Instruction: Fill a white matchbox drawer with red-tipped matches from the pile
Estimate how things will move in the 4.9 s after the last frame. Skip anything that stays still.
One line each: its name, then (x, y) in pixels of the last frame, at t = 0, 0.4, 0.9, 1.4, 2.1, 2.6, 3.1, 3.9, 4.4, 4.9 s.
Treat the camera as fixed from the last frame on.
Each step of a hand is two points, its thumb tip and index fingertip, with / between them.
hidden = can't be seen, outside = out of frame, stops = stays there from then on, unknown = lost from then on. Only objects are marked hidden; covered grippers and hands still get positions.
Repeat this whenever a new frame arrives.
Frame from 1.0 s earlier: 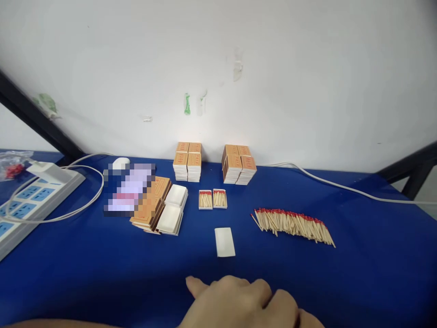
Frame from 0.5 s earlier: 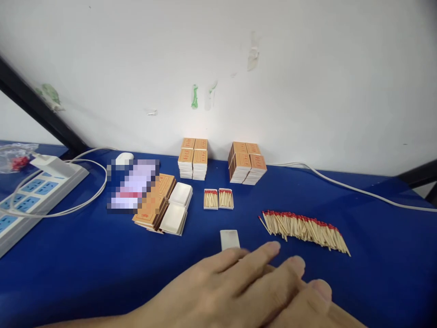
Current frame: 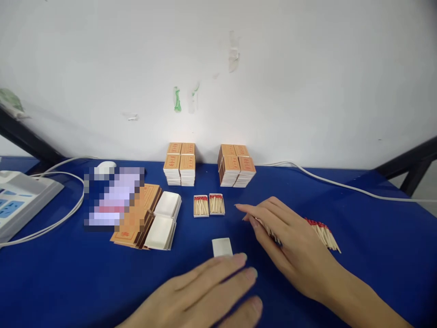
left hand: (236, 327)/(259, 306) (217, 282)/(238, 267) (202, 268)/(229, 259) (206, 277)/(229, 266) (205, 275)/(220, 246) (202, 274)/(219, 238) (202, 271)/(215, 233) (206, 278)/(224, 247) (203, 279)/(224, 254) (203, 277)/(221, 254)
right hand: (256, 224)/(234, 208) (262, 218)/(246, 207) (258, 219)/(266, 226) (254, 225)/(255, 218) (234, 226)/(221, 201) (232, 231)/(217, 204) (241, 233)/(217, 203) (263, 216)/(257, 212) (259, 220)/(266, 227) (261, 220)/(264, 226)

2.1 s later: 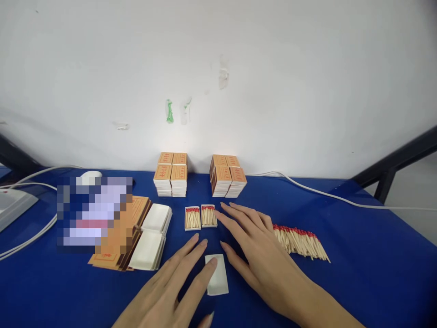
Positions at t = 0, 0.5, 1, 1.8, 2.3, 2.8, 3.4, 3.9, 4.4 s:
left hand: (196, 297)/(213, 262) (193, 296)/(211, 253) (193, 292)/(208, 248) (197, 301)/(216, 263) (194, 302)/(217, 271) (194, 300)/(214, 272) (209, 301)/(221, 268) (195, 298)/(218, 268) (197, 298)/(216, 268)
right hand: (227, 239)/(214, 213) (225, 245)/(209, 217) (234, 247)/(209, 215) (255, 228)/(249, 224) (252, 232)/(258, 240) (253, 232)/(256, 238) (252, 234)/(255, 244) (254, 233)/(267, 264) (257, 229)/(260, 243)

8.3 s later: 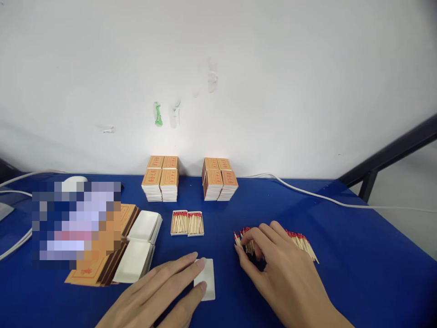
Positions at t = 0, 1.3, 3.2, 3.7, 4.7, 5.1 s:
small bunch of red-tipped matches: (238, 242) (228, 244) (225, 255) (224, 254) (221, 257) (221, 257)
right hand: (243, 240)/(250, 253) (233, 241)/(239, 253) (230, 267)/(235, 249) (227, 263)/(232, 251) (246, 239)/(252, 245) (246, 242)/(249, 250)

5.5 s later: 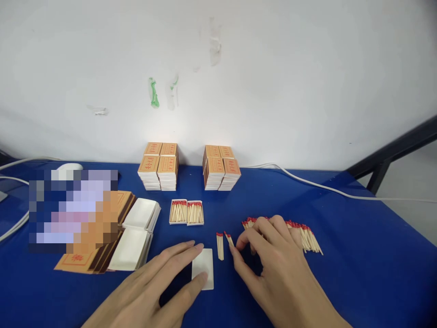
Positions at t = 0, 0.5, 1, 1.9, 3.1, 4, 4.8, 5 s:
right hand: (240, 241)/(244, 254) (242, 241)/(243, 256) (241, 240)/(245, 252) (234, 243)/(236, 246) (232, 249)/(235, 246) (226, 253)/(234, 245) (249, 231)/(252, 236) (246, 231)/(252, 241)

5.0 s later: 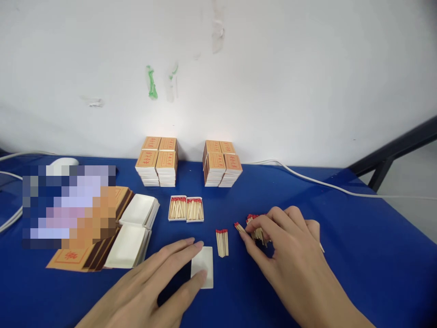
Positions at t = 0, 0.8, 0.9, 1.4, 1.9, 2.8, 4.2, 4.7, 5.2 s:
small bunch of red-tipped matches: (240, 231) (242, 232) (243, 231) (233, 239) (233, 242) (229, 243) stops
right hand: (246, 229)/(253, 239) (248, 229)/(254, 242) (248, 228)/(256, 242) (239, 237)/(247, 253) (241, 235)/(247, 251) (248, 228)/(251, 241) (256, 224)/(260, 237) (255, 227)/(256, 238) (252, 230)/(253, 240)

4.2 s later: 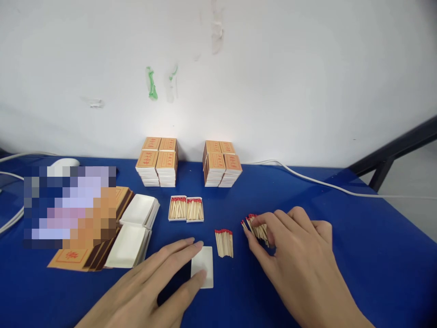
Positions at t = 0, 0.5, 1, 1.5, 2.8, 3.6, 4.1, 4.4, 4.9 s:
small bunch of red-tipped matches: (246, 229) (246, 227) (243, 228) (237, 241) stops
small bunch of red-tipped matches: hidden hidden hidden hidden hidden (247, 227) (246, 227) (246, 228) (243, 234)
right hand: (255, 225)/(260, 237) (254, 227)/(256, 238) (252, 230)/(252, 240) (247, 240)/(253, 257) (259, 231)/(260, 241) (262, 229)/(259, 236) (260, 229)/(257, 232) (257, 230)/(257, 238) (255, 234)/(259, 248)

